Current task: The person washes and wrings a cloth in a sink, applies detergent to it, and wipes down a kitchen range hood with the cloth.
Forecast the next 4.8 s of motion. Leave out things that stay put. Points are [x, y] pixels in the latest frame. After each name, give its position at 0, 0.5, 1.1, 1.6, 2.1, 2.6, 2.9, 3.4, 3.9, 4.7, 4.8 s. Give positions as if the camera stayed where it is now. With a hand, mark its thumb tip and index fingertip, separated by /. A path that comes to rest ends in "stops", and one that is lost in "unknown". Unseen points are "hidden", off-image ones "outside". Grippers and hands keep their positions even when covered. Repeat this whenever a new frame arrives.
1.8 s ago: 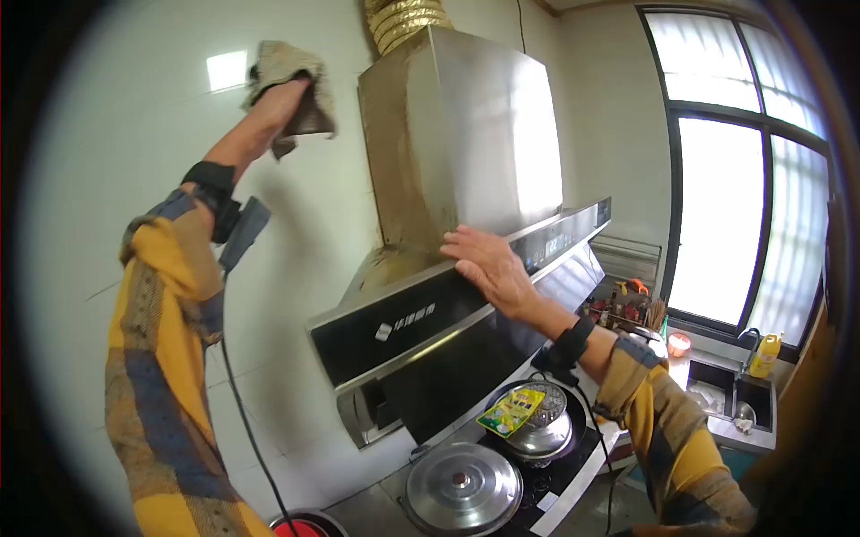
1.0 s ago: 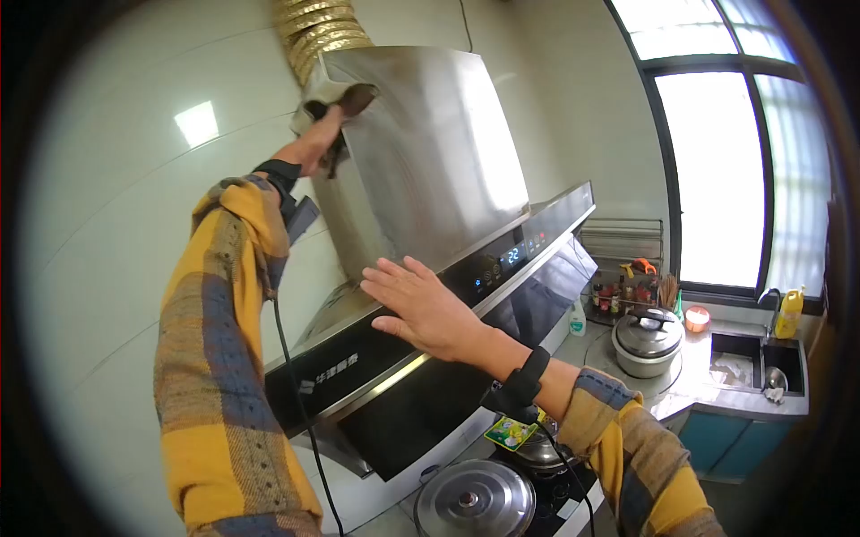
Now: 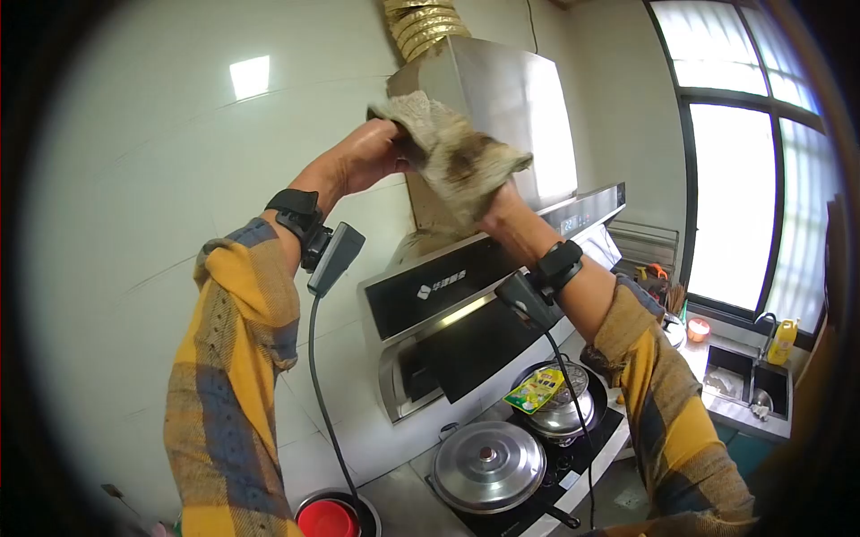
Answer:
dirty beige cloth: [457, 152] [474, 82] [430, 102] [408, 157] [414, 95] [413, 144] [429, 217] [413, 184] [422, 119] [408, 103] [404, 104]
left hand: [416, 117]/[438, 121] [312, 280]/[301, 246] [301, 285]/[283, 240] [299, 287]/[277, 239] stops
right hand: [476, 144]/[454, 137] [462, 94]/[457, 71] [432, 117]/[431, 82] [423, 175]/[410, 151] [421, 80]/[420, 77] [414, 132]/[408, 133] [429, 205]/[427, 207] [423, 174]/[416, 180] [439, 118]/[425, 112] [425, 93]/[408, 80] [419, 95]/[404, 81]

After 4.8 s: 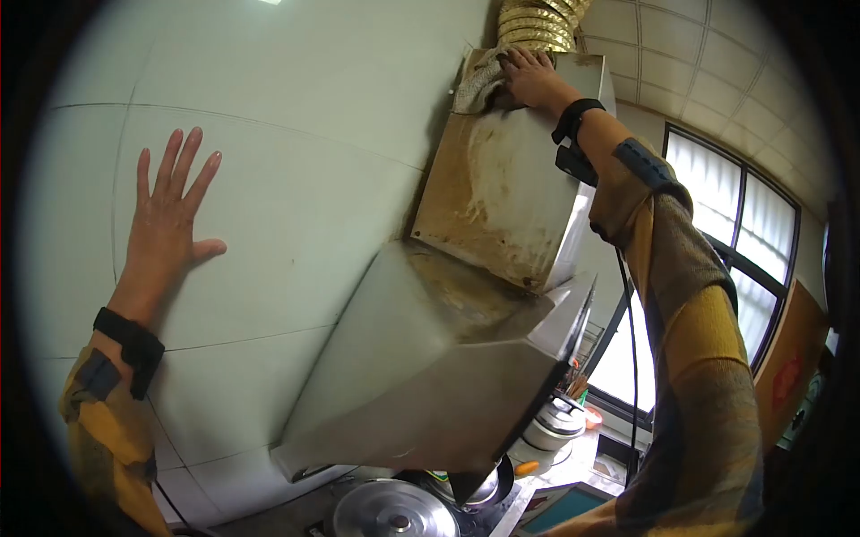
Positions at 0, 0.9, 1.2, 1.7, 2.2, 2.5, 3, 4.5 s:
dirty beige cloth: [484, 83] [534, 69] [501, 75] [560, 67] [473, 73] [439, 131] [466, 73] [546, 123]
right hand: [512, 86]/[503, 61] [564, 79]/[566, 57] [519, 82]/[518, 67] [569, 85]/[573, 64] [497, 72]/[494, 56] [473, 124]/[474, 120] [489, 78]/[490, 64] [581, 118]/[579, 110]

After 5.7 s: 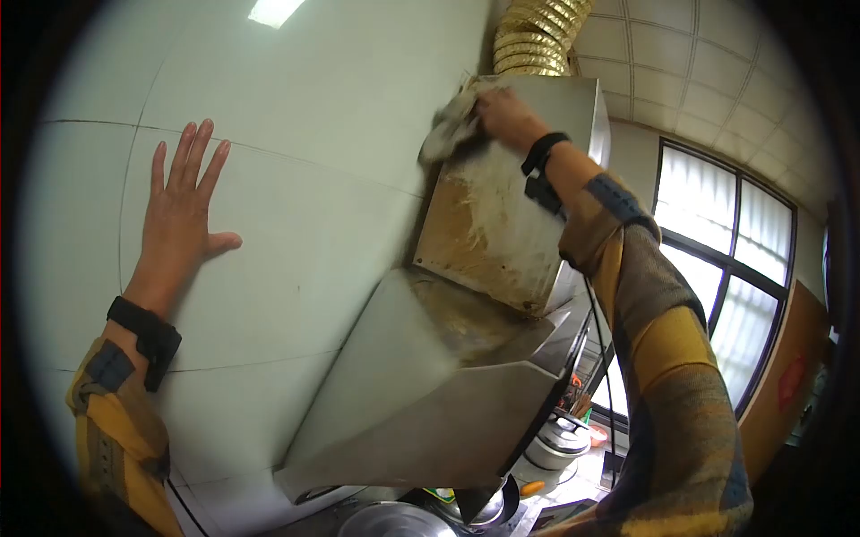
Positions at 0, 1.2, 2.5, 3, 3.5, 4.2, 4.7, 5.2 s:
dirty beige cloth: [457, 124] [450, 122] [504, 276] [421, 213] [486, 263] [431, 221] [470, 262] [422, 234]
right hand: [488, 122]/[483, 114] [477, 122]/[472, 107] [540, 281]/[529, 276] [446, 202]/[437, 195] [517, 253]/[517, 253] [459, 218]/[457, 211] [501, 252]/[505, 247] [454, 214]/[455, 211]

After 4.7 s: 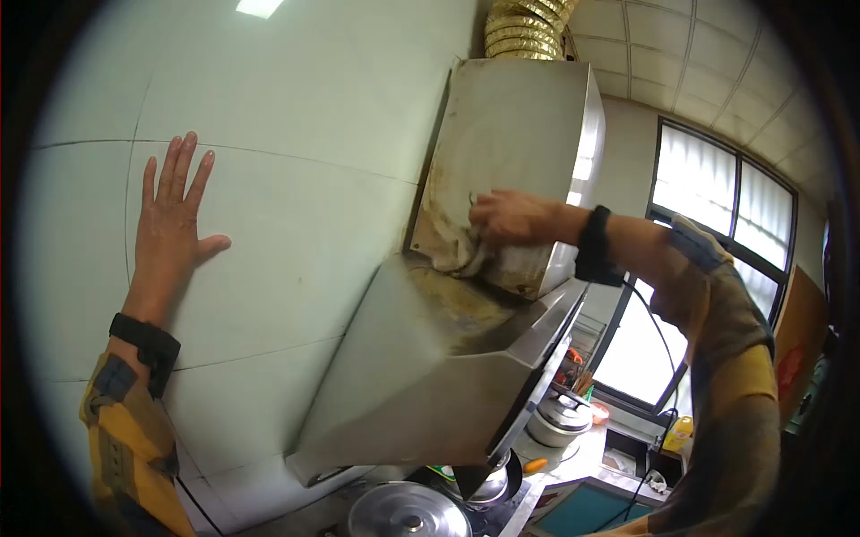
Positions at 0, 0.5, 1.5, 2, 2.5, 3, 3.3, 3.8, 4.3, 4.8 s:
dirty beige cloth: [462, 250] [415, 222] [417, 239] [454, 265] [410, 236] [455, 265] [451, 264] [417, 255] [519, 230] [499, 278]
right hand: [493, 239]/[497, 234] [446, 201]/[448, 198] [421, 220]/[422, 219] [491, 269]/[492, 262] [434, 220]/[433, 217] [498, 274]/[502, 270] [478, 255]/[481, 249] [459, 257]/[459, 255] [534, 207]/[539, 205] [533, 288]/[537, 286]

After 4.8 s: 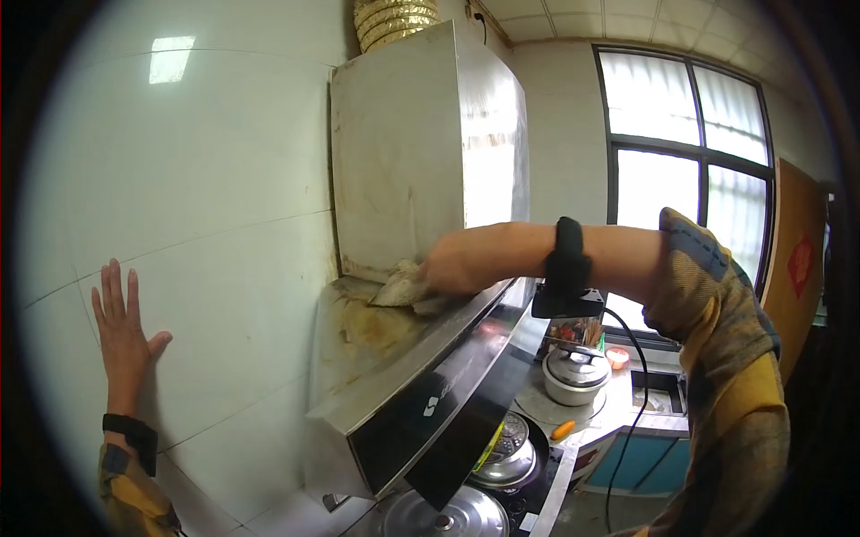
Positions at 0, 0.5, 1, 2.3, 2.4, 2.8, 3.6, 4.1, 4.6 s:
dirty beige cloth: [407, 287] [469, 273] [401, 273] [334, 294] [335, 308] [354, 334] [372, 293] [414, 290] [401, 306]
right hand: [448, 287]/[455, 281] [491, 259]/[490, 259] [409, 254]/[403, 251] [371, 299]/[353, 298] [382, 314]/[358, 313] [389, 308]/[364, 314] [387, 283]/[385, 285] [405, 277]/[418, 284] [382, 307]/[371, 295]

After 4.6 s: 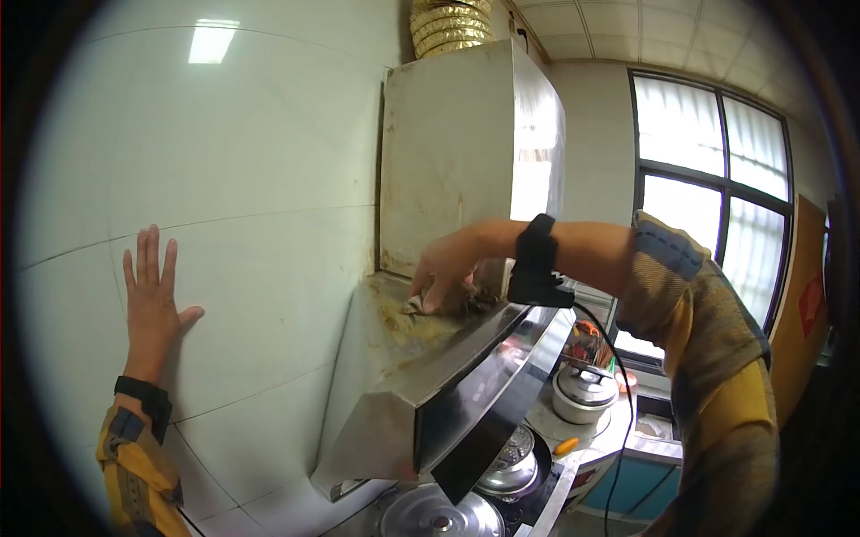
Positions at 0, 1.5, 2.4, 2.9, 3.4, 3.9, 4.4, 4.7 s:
dirty beige cloth: [443, 301] [440, 272] [405, 296] [397, 292] [429, 311] [446, 314] [518, 204] [658, 343]
left hand: [191, 317]/[169, 236] [192, 318]/[173, 242] [193, 318]/[175, 243] [190, 317]/[176, 242] [192, 315]/[171, 238] [191, 318]/[171, 239] [200, 320]/[176, 250] [269, 460]/[243, 414]
right hand: [427, 300]/[415, 288] [417, 252]/[419, 270] [388, 289]/[399, 292] [411, 294]/[381, 286] [444, 298]/[413, 291] [443, 314]/[449, 319] [550, 182]/[511, 190] [688, 329]/[663, 329]

